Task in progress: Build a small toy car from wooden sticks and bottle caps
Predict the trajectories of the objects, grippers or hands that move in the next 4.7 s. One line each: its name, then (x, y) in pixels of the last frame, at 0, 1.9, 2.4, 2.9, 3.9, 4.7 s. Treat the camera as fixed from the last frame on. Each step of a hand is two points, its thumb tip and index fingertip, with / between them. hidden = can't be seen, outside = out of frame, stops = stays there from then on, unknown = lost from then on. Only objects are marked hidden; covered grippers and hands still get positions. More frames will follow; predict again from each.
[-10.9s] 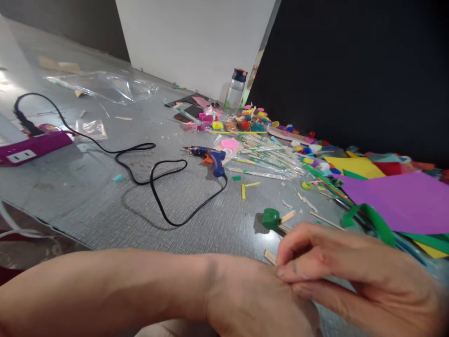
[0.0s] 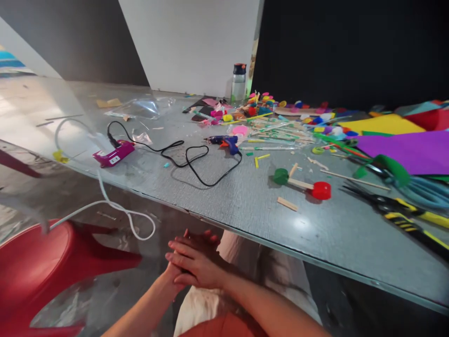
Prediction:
blue hot glue gun: (227, 142) (227, 142) (223, 136) (248, 107) (409, 150) (441, 159)
left hand: (193, 230)/(194, 225) (228, 155)/(228, 146) (232, 147)/(226, 143) (245, 127)/(238, 139) (378, 186)/(371, 193) (311, 166)/(308, 175)

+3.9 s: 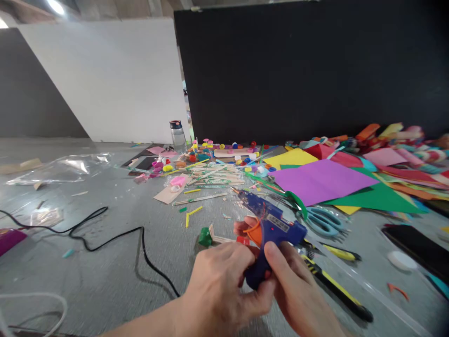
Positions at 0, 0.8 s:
blue hot glue gun: (272, 227) (297, 229)
left hand: (260, 268)/(252, 281) (230, 229)/(231, 238)
right hand: (263, 243)/(245, 235) (293, 237)/(271, 241)

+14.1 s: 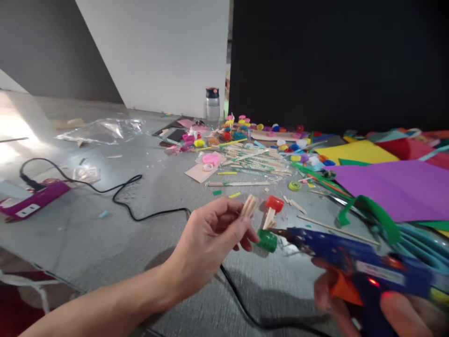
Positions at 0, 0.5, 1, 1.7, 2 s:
blue hot glue gun: hidden (192, 167) (171, 174) stops
short flat piece of joined wooden sticks: (248, 209) (111, 188) (132, 200) (304, 273) (318, 218)
left hand: (254, 216)/(257, 224) (118, 200)/(122, 212) (146, 214)/(148, 228) (362, 331)/outside (256, 199)/(266, 193)

